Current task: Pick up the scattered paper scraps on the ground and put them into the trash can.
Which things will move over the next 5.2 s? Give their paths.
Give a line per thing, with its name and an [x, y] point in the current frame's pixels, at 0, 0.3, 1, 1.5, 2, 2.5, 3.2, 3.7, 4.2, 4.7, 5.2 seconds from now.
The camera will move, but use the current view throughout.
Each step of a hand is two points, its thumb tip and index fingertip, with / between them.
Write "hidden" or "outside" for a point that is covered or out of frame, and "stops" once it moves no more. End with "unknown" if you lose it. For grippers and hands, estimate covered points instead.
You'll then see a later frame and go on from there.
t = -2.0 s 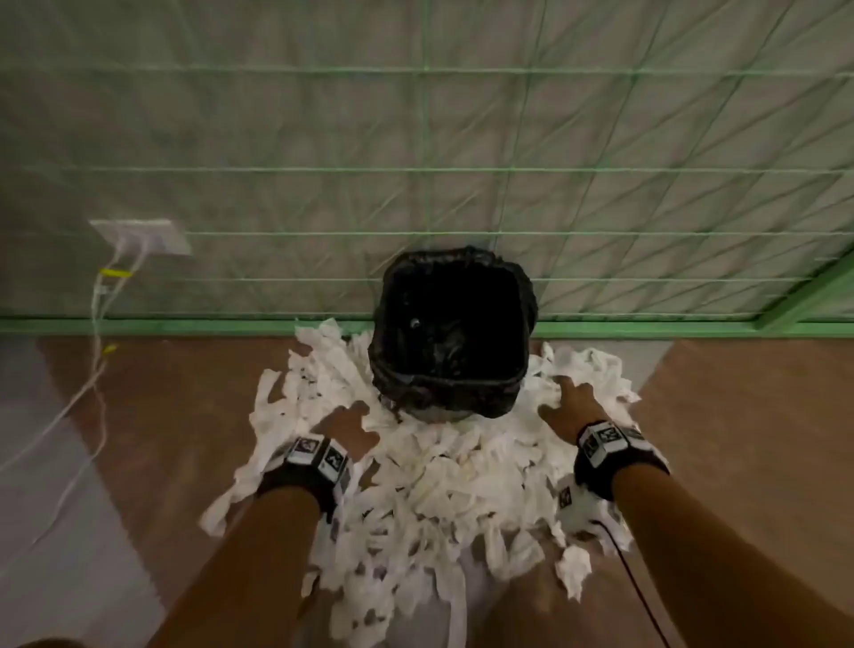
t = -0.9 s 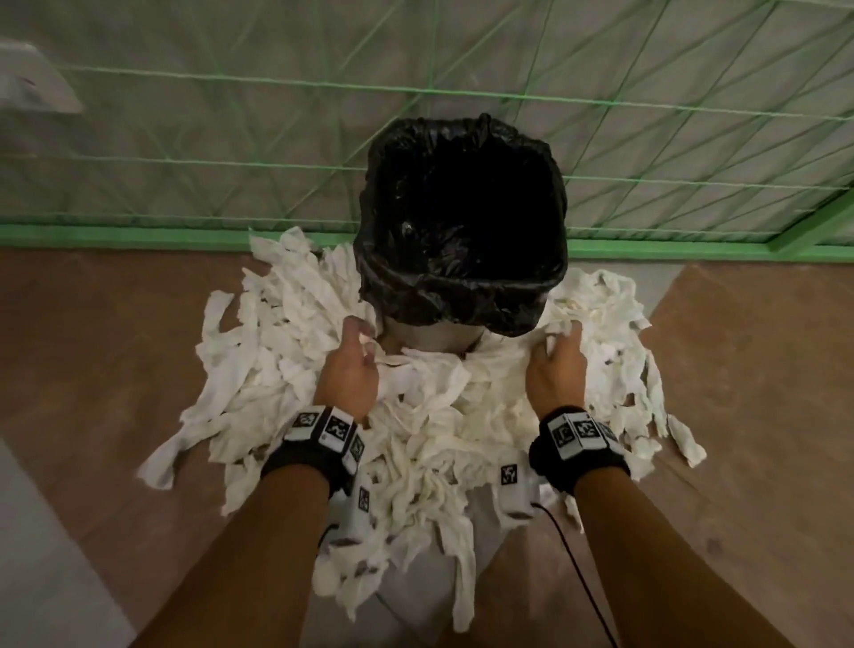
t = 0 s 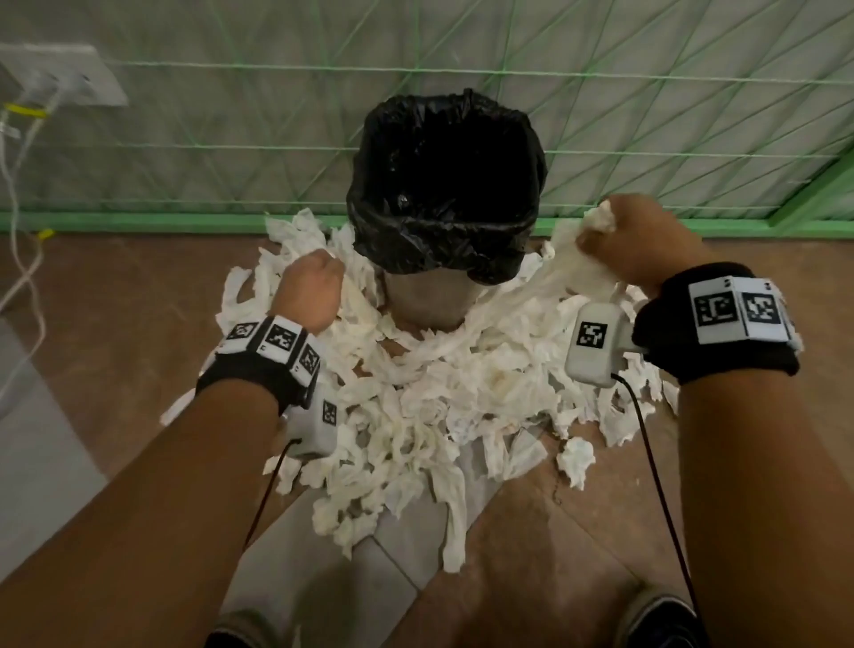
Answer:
bunch of white paper strips: [571, 263] [606, 226] [529, 3] [437, 213] [437, 213] [437, 213] [437, 213] hidden hidden hidden hidden
white paper scrap: [350, 297] [329, 259] outside hidden hidden hidden hidden hidden hidden hidden hidden
long white paper strips: hidden hidden hidden hidden [454, 372] [474, 324] [540, 52] [486, 235] [490, 248] stops
twisted white paper strip: hidden hidden hidden hidden [413, 371] [385, 332] [316, 277] [302, 126] [478, 80] [384, 178] [384, 178]
long off-white paper strip: [452, 518] [452, 518] [452, 518] [452, 518] [452, 518] [452, 518] [452, 518] [452, 518] [452, 518] [457, 567] [406, 492]
left hand: [332, 268]/[346, 281] [317, 115]/[332, 132] outside [358, 113]/[361, 75] [410, 398]/[412, 370] [389, 305]/[396, 302] [309, 228]/[305, 223] [337, 50]/[322, 51] [453, 84]/[446, 73] [268, 159]/[282, 184] [363, 455]/[355, 397]
right hand: [580, 234]/[586, 236] [580, 112]/[577, 164] outside [541, 154]/[521, 133] [450, 371]/[454, 365] [456, 283]/[486, 291] outside/[489, 30] [430, 162]/[456, 139] [511, 189]/[491, 168] [428, 545]/[406, 481] [423, 473]/[424, 475]

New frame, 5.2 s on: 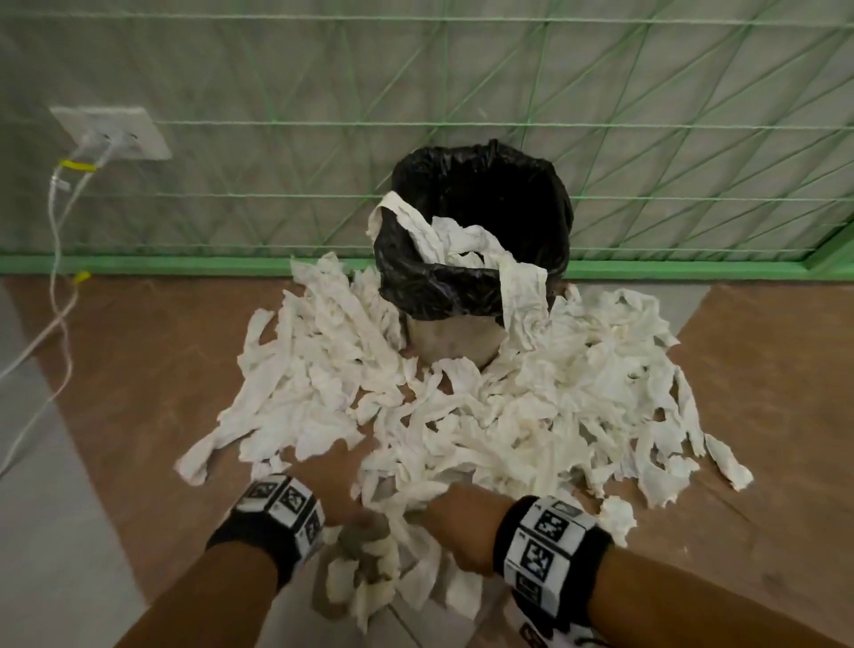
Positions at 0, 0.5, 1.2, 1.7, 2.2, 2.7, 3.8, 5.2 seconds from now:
long off-white paper strip: [427, 554] [529, 237] [511, 294] [514, 307] [515, 292] [482, 237] [482, 237] hidden
small white paper scrap: hidden [391, 448] [347, 386] [403, 141] [481, 235] hidden hidden hidden
crumpled white paper piece: hidden hidden hidden hidden hidden hidden [598, 332] [485, 239]
long narrow white paper strip: hidden hidden hidden hidden hidden hidden [350, 322] [294, 282]
left hand: [382, 511]/[374, 445] [397, 434]/[409, 405] [352, 363]/[353, 388] [395, 105]/[406, 121] [389, 214]/[397, 198] [377, 220]/[381, 215] [349, 387]/[356, 342] [296, 237]/[283, 258]
right hand: [448, 535]/[448, 538] [494, 84]/[536, 142] [511, 208]/[490, 205] [526, 291]/[492, 297] [533, 314]/[507, 323] [585, 208]/[553, 196] [612, 297]/[621, 316] [586, 190]/[583, 197]

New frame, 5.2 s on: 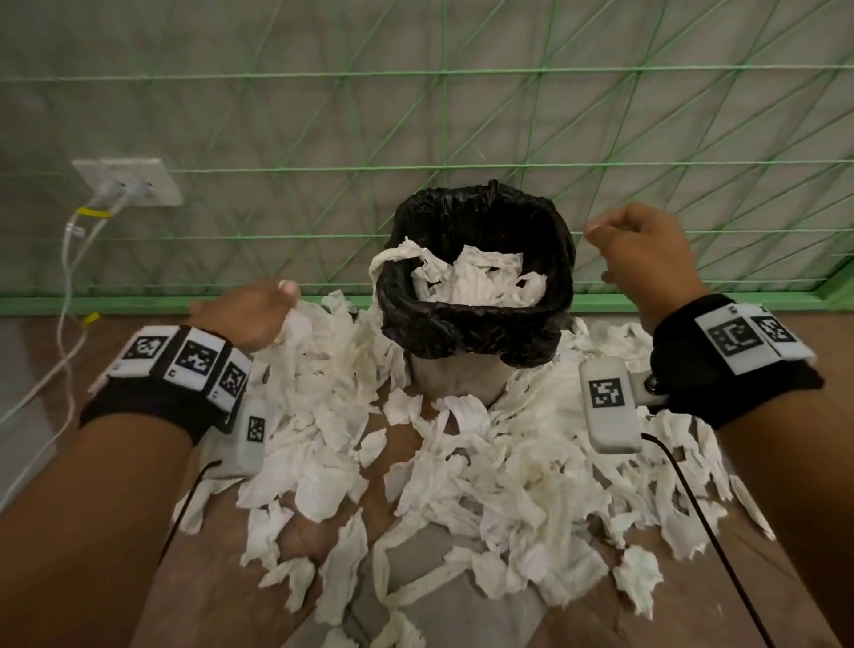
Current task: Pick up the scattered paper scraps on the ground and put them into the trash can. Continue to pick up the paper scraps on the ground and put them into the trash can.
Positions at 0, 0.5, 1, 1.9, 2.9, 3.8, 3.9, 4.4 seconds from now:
long narrow white paper strip: [296, 321] [372, 291] [481, 249] [465, 269] hidden hidden hidden hidden
handful of white paper strips: hidden hidden [566, 378] [523, 440] [467, 276] [467, 276] [467, 276] hidden
small torn white paper piece: hidden hidden hidden hidden [315, 426] [323, 243] [351, 184] [472, 277]
small crumpled paper wad: [398, 632] [398, 632] [398, 632] [398, 632] [398, 632] [487, 387] [499, 353] [574, 148]
right hand: [587, 227]/[584, 234] [605, 289]/[614, 299] [578, 357]/[577, 362] [481, 389]/[525, 403] [511, 245]/[485, 231] [370, 624]/[362, 593] [350, 561]/[363, 538] [595, 164]/[579, 186]

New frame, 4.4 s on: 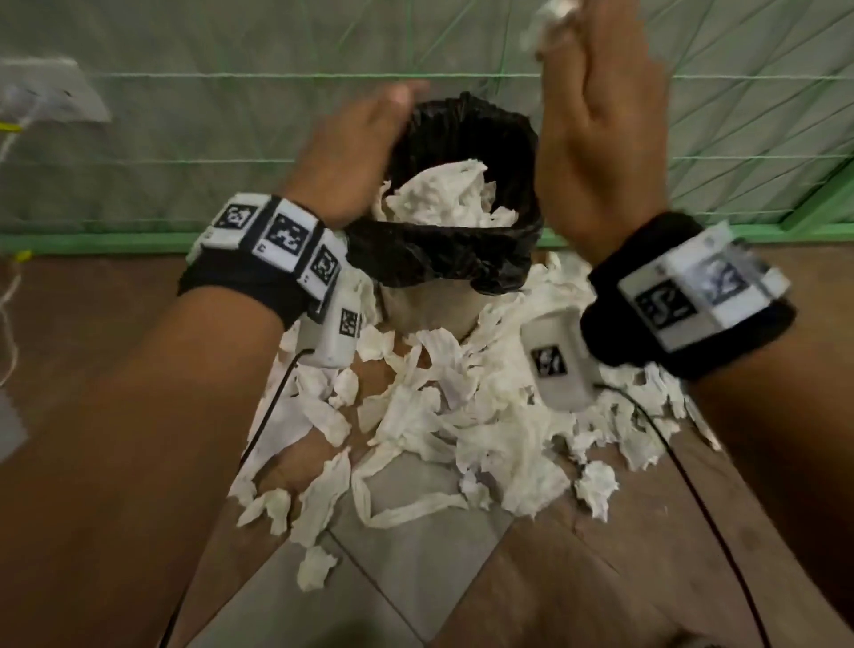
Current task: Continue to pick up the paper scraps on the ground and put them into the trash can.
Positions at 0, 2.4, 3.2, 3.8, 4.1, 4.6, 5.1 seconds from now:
thin bent paper strip: [407, 510] [407, 510] [484, 241] [448, 179] [448, 179] hidden hidden
torn white paper scrap: hidden [315, 418] [311, 423] [275, 309] [301, 119] [443, 174] [443, 174]
large bunch of white paper: hidden hidden hidden hidden [561, 342] [599, 316] [568, 282]
left hand: [403, 88]/[427, 90] [287, 142]/[299, 135] [300, 419]/[306, 403] [296, 301]/[298, 313] [310, 121]/[322, 128] [320, 116]/[337, 108] unknown
right hand: [572, 38]/[554, 62] [379, 292]/[356, 279] [494, 155]/[462, 157] [597, 170]/[579, 150] [543, 351]/[560, 332] [599, 225]/[613, 236] unknown

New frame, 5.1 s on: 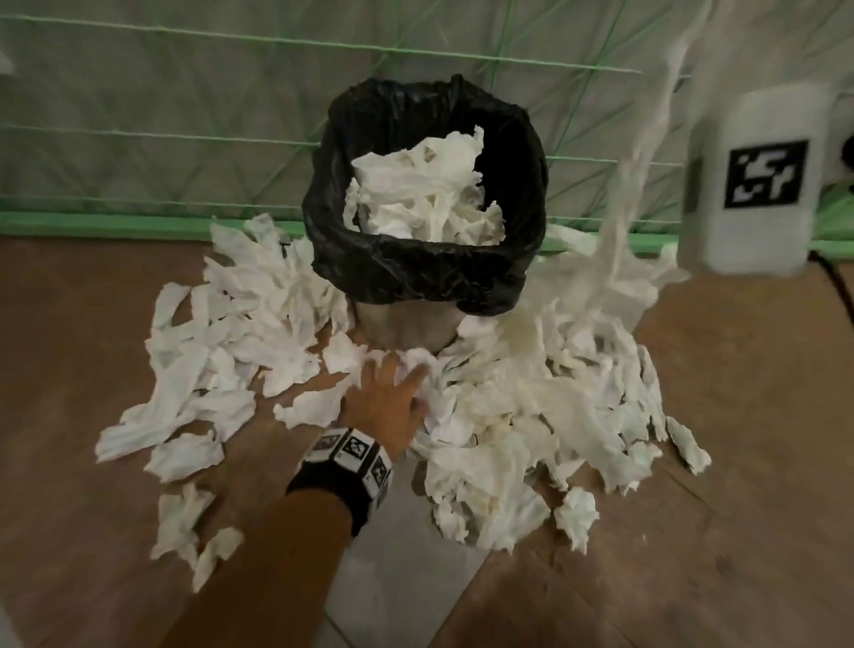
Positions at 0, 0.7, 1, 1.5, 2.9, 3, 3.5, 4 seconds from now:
large bunch of white paper: [561, 302] [516, 244] [495, 218] [566, 204] [447, 153] [447, 153] [447, 153] hidden
white tissue scrap: hidden hidden [196, 171] [442, 98] [357, 179] [357, 179] [357, 179] hidden
wide white paper piece: hidden hidden hidden hidden [555, 330] [565, 320] [610, 5] [428, 178]
white tissue strip: hidden hidden hidden hidden [243, 282] [245, 280] [244, 209] outside

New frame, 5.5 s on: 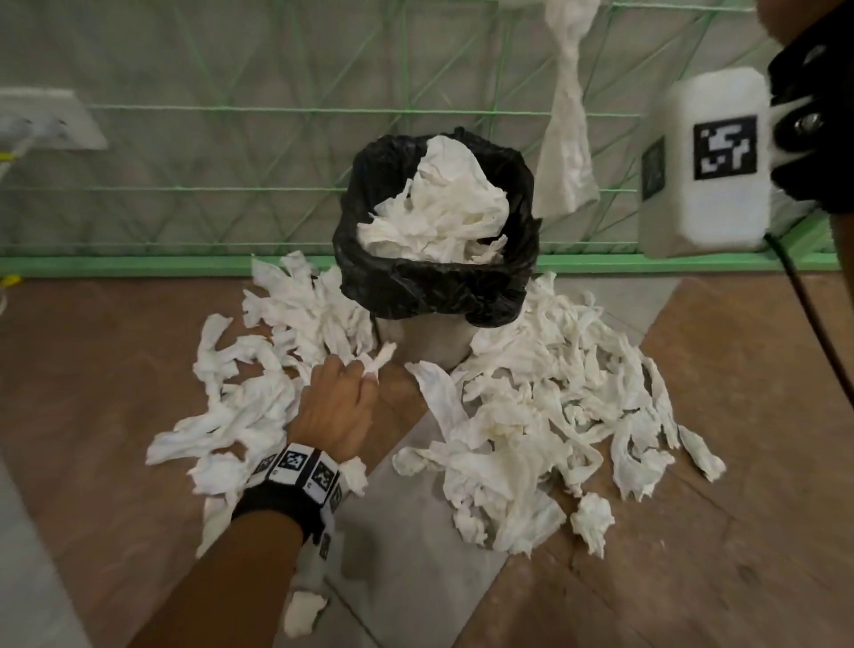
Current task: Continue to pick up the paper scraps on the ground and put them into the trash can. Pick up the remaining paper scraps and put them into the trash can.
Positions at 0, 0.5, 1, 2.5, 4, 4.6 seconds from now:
long white tissue strip: hidden [409, 241] [450, 233] hidden hidden hidden
small white tissue strip: hidden [254, 270] [453, 106] hidden hidden hidden
crumpled bunch of white paper: hidden hidden [512, 467] [489, 96] [444, 197] [444, 197]
off-white paper strips: hidden hidden hidden [493, 429] [489, 405] [483, 324]

